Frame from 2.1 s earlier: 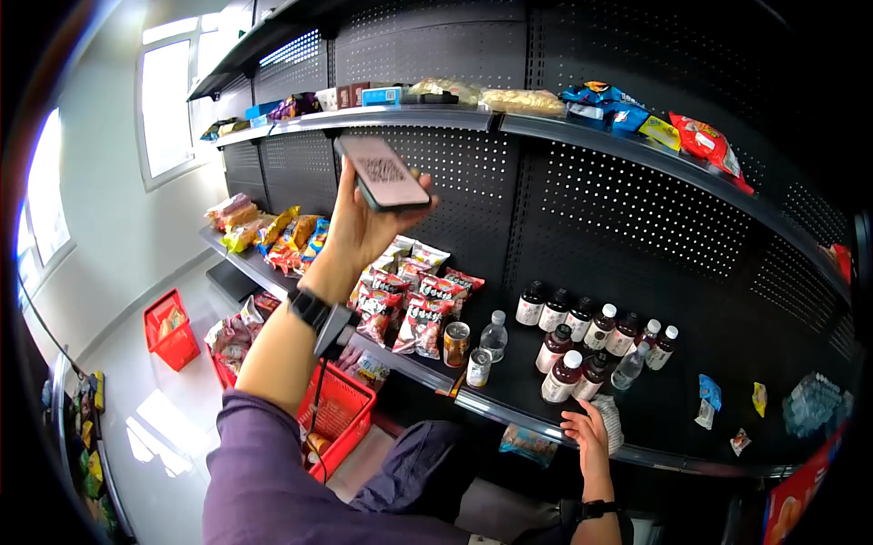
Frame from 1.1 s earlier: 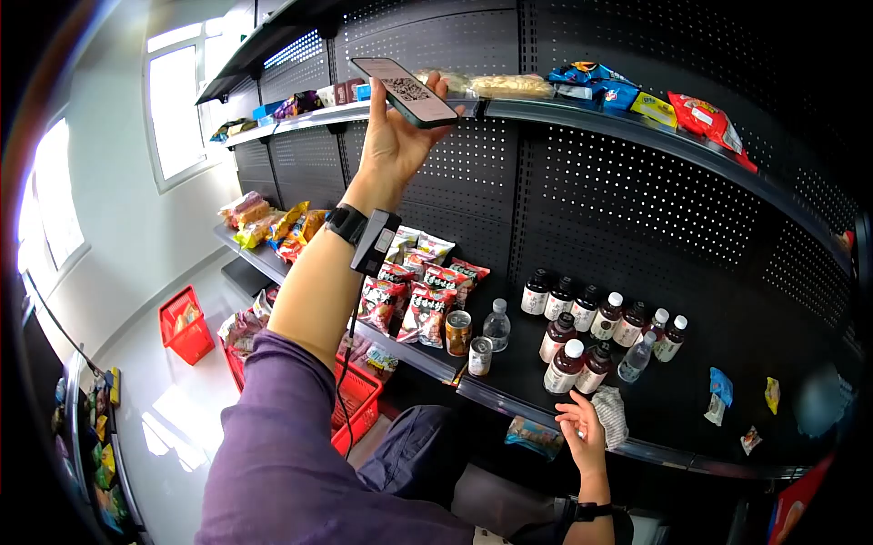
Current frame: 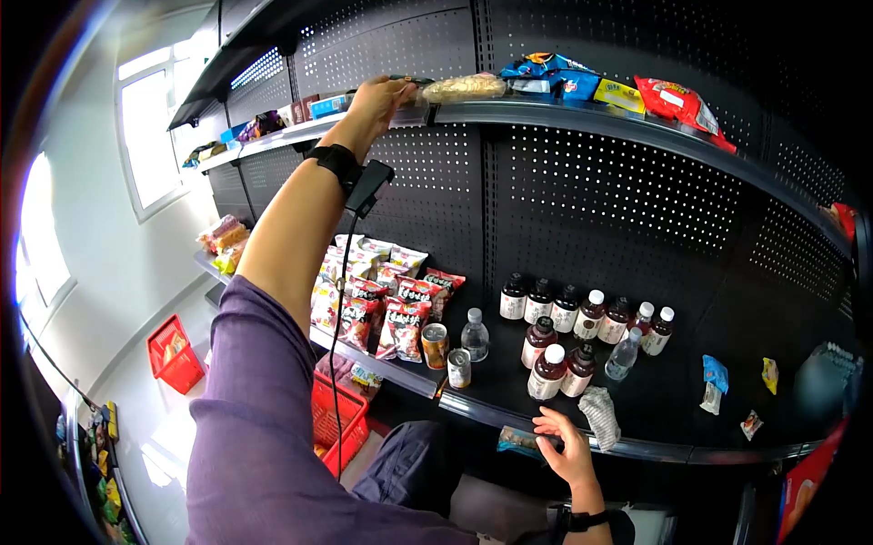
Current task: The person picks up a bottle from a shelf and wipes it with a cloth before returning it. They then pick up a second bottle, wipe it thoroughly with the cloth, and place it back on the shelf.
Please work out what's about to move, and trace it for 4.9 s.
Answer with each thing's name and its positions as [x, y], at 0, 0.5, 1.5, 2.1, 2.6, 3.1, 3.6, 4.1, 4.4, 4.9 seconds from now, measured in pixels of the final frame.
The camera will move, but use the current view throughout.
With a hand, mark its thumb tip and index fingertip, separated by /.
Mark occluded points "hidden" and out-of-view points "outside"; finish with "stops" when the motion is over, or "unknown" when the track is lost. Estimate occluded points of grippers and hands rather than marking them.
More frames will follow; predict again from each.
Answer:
white-capped bottle of red drink: [547, 373] [547, 373] [547, 373] [547, 373] [547, 373] [548, 367] [547, 383] [556, 397] [570, 402] [570, 396]
gray-and-white striped cloth: [600, 416] [600, 416] [600, 416] [587, 405] [585, 396] [595, 398] [555, 378] [569, 399] [595, 396] [593, 403]
left hand: [402, 76]/[403, 79] [358, 81]/[362, 70] [361, 222]/[371, 213] [496, 386]/[507, 380] [534, 386]/[528, 362] [551, 387]/[543, 351] [550, 401]/[547, 365] [556, 425]/[559, 382] [549, 393]/[570, 408] [560, 420]/[557, 378]
right hand: [539, 440]/[545, 410] [537, 441]/[539, 413] [595, 417]/[602, 404] [582, 420]/[598, 401] [584, 411]/[591, 393] [609, 385]/[610, 387] [559, 381]/[567, 360] [571, 381]/[584, 371] [611, 375]/[606, 368] [609, 374]/[595, 365]

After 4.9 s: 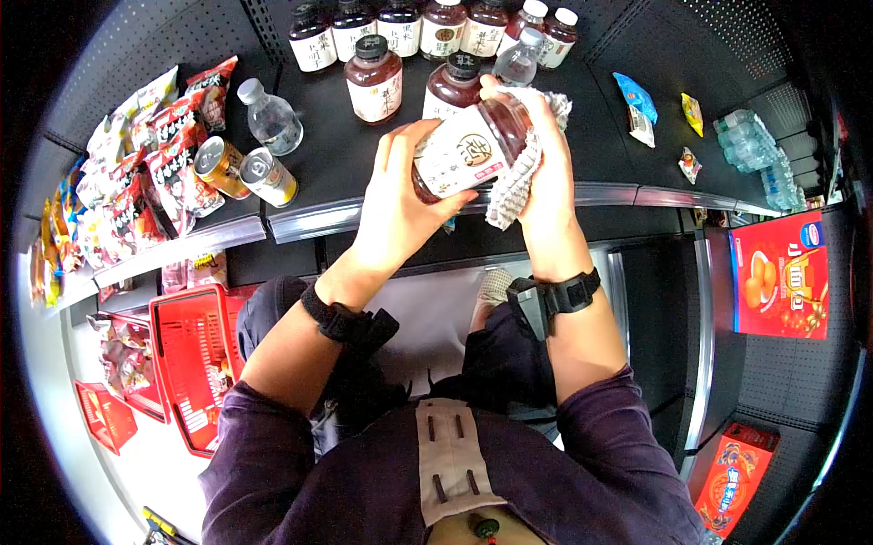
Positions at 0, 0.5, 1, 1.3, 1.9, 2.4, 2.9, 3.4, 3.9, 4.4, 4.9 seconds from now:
white-capped bottle of red drink: [472, 149] [503, 206] [504, 177] [530, 185] [524, 190] [540, 200] [562, 211] [550, 206] [533, 204] [526, 209] [517, 215]
gray-and-white striped cloth: [528, 157] [574, 184] [572, 183] [592, 201] [589, 185] [598, 192] [604, 206] [598, 198] [596, 196] [599, 201] [592, 209]
left hand: [466, 193]/[433, 123] [456, 217]/[498, 196] [460, 211]/[455, 148] [205, 222]/[207, 105] [503, 345]/[505, 291] [491, 330]/[489, 277] [490, 327]/[489, 270] [470, 328]/[470, 245] [426, 542]/[501, 450] unknown
right hand: [538, 98]/[498, 84] [588, 172]/[523, 140] [578, 127]/[550, 122] [612, 133]/[565, 109] [591, 146]/[561, 131] [600, 155]/[573, 132] [605, 162]/[583, 144] [593, 156]/[571, 140] [592, 161]/[566, 141] [595, 162]/[570, 135] [592, 167]/[569, 147]

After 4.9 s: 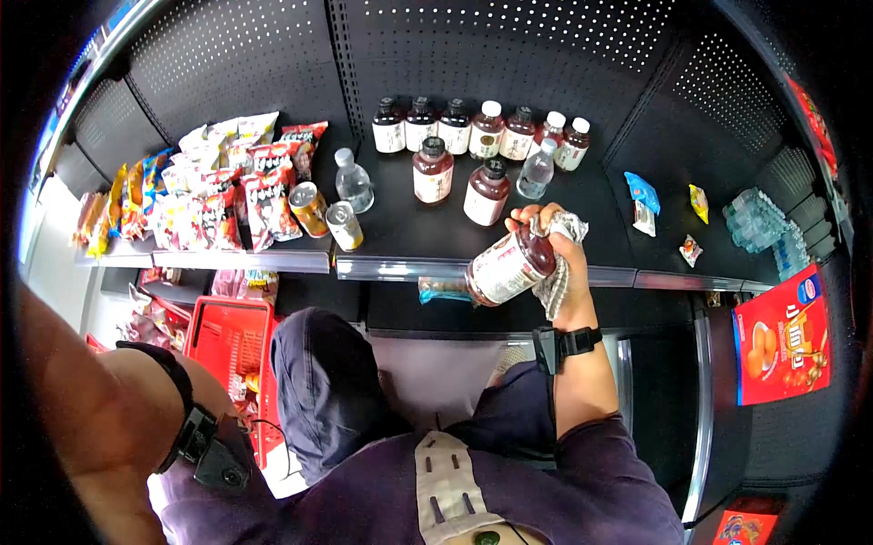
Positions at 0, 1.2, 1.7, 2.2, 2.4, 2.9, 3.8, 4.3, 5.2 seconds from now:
white-capped bottle of red drink: [511, 266] [514, 246] [483, 222] [485, 231] [485, 236] [482, 222] [480, 209] [481, 230] [458, 205]
gray-and-white striped cloth: [559, 263] [559, 257] [525, 236] [517, 239] [514, 262] [511, 248] [481, 247] [509, 255] [478, 252]
right hand: [557, 235]/[547, 225] [564, 214]/[554, 206] [529, 193]/[513, 186] [525, 218]/[490, 188] [532, 222]/[474, 194] [541, 198]/[499, 188] [472, 221]/[487, 200] [504, 212]/[478, 203] [470, 233]/[482, 208]

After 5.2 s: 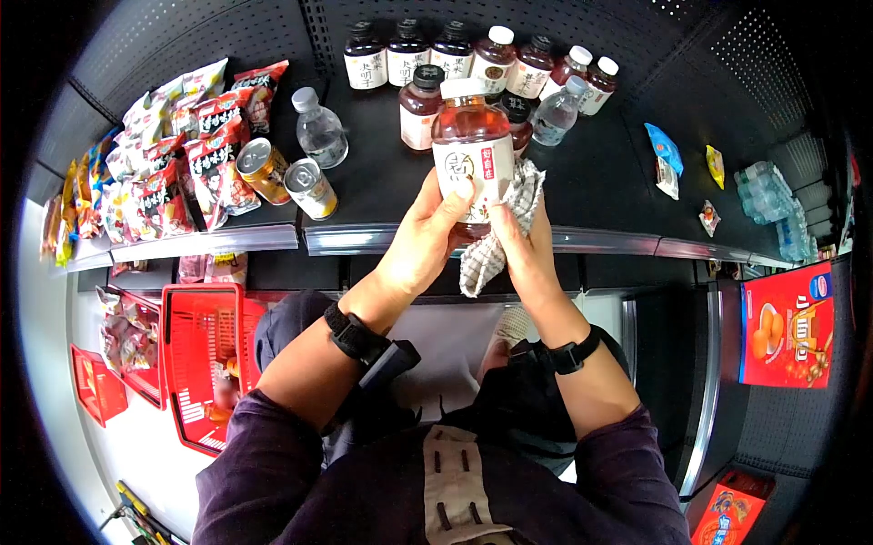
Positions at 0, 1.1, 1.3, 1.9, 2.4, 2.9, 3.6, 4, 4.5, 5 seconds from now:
white-capped bottle of red drink: [472, 159] [524, 203] [521, 188] [466, 160] [512, 187] [575, 176] [492, 193] [504, 172] [449, 189] [459, 182]
gray-and-white striped cloth: [502, 229] [562, 203] [550, 209] [496, 244] [476, 270] [471, 194] [448, 192] [461, 198] [404, 191] [402, 187]
left hand: [465, 181]/[475, 161] [522, 253]/[500, 200] [512, 240]/[500, 189] [441, 186]/[471, 169] [458, 178]/[487, 160] [428, 164]/[474, 150] [436, 165]/[483, 152] [441, 181]/[475, 157] [381, 153]/[437, 136] [403, 157]/[437, 141]
right hand: [493, 203]/[504, 163] [550, 168]/[547, 141] [533, 187]/[539, 150] [482, 219]/[494, 157] [553, 177]/[525, 147] [629, 167]/[574, 133] [481, 205]/[518, 135] [481, 196]/[529, 128] [477, 216]/[484, 160] [457, 226]/[491, 159]

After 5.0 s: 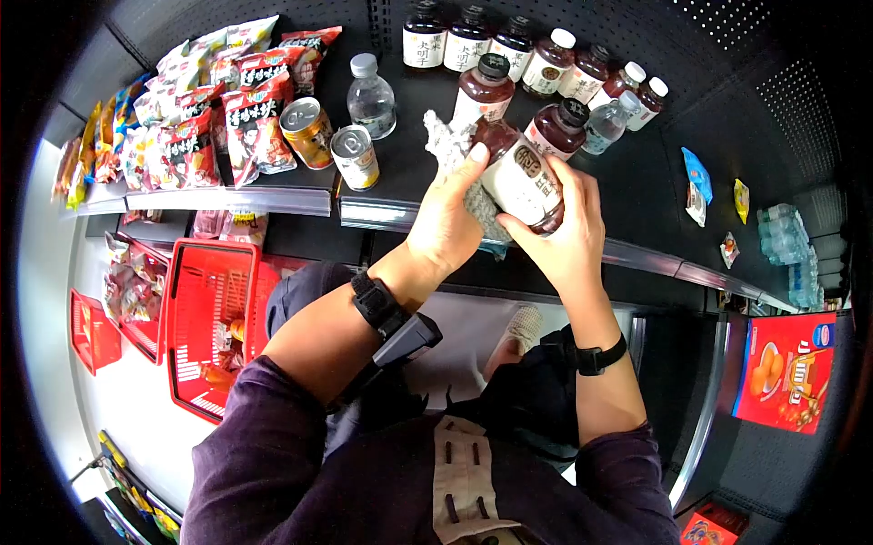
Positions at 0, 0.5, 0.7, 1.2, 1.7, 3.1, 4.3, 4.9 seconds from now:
white-capped bottle of red drink: [518, 174] [509, 175] [509, 177] [505, 175] [513, 165] [526, 149] [498, 154] [555, 135]
gray-and-white striped cloth: [461, 169] [452, 167] [451, 166] [450, 150] [456, 163] [475, 158] [449, 119] [523, 172]
left hand: [471, 140]/[502, 130] [471, 145]/[494, 131] [488, 160]/[499, 139] [496, 164]/[504, 142] [501, 153]/[510, 138] [463, 122]/[517, 115] [466, 107]/[494, 91] [544, 172]/[522, 108]
right hand: [508, 218]/[553, 158] [516, 224]/[541, 163] [514, 227]/[544, 160] [539, 203]/[527, 181] [510, 211]/[551, 169] [531, 196]/[553, 137] [509, 197]/[513, 159] [570, 169]/[561, 144]

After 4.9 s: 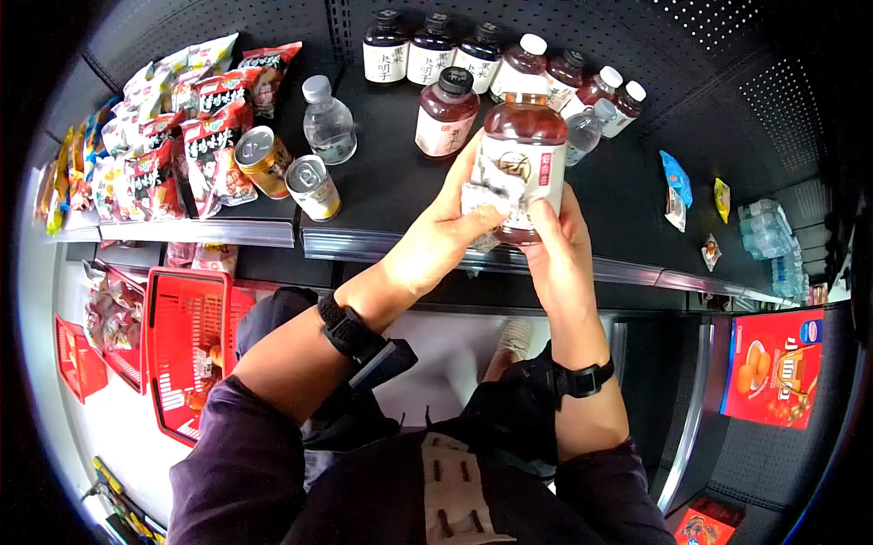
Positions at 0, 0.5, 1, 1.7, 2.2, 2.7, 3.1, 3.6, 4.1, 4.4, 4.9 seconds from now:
white-capped bottle of red drink: [521, 161] [494, 180] [503, 179] [498, 176] [471, 159] [519, 185] [580, 213] [544, 210] [522, 216] [568, 190] [568, 211]
gray-and-white striped cloth: [486, 204] [439, 197] [447, 207] [446, 198] [425, 184] [481, 236] [481, 223] [482, 239] [455, 226] [449, 208] [498, 222]
left hand: [508, 205]/[485, 130] [440, 156]/[472, 135] [456, 173]/[487, 155] [430, 146]/[485, 137] [410, 123]/[475, 124] [511, 241]/[505, 147] [503, 190]/[515, 171] [474, 172]/[508, 177] [467, 186]/[482, 188] [434, 165]/[462, 164] [497, 206]/[516, 165]
right hand: [538, 199]/[529, 168] [477, 243]/[525, 176] [491, 242]/[532, 177] [483, 233]/[543, 166] [480, 241]/[518, 188] [597, 213]/[583, 150] [648, 209]/[623, 162] [515, 254]/[581, 148] [496, 254]/[545, 169] [564, 207]/[598, 167] [598, 220]/[579, 187]

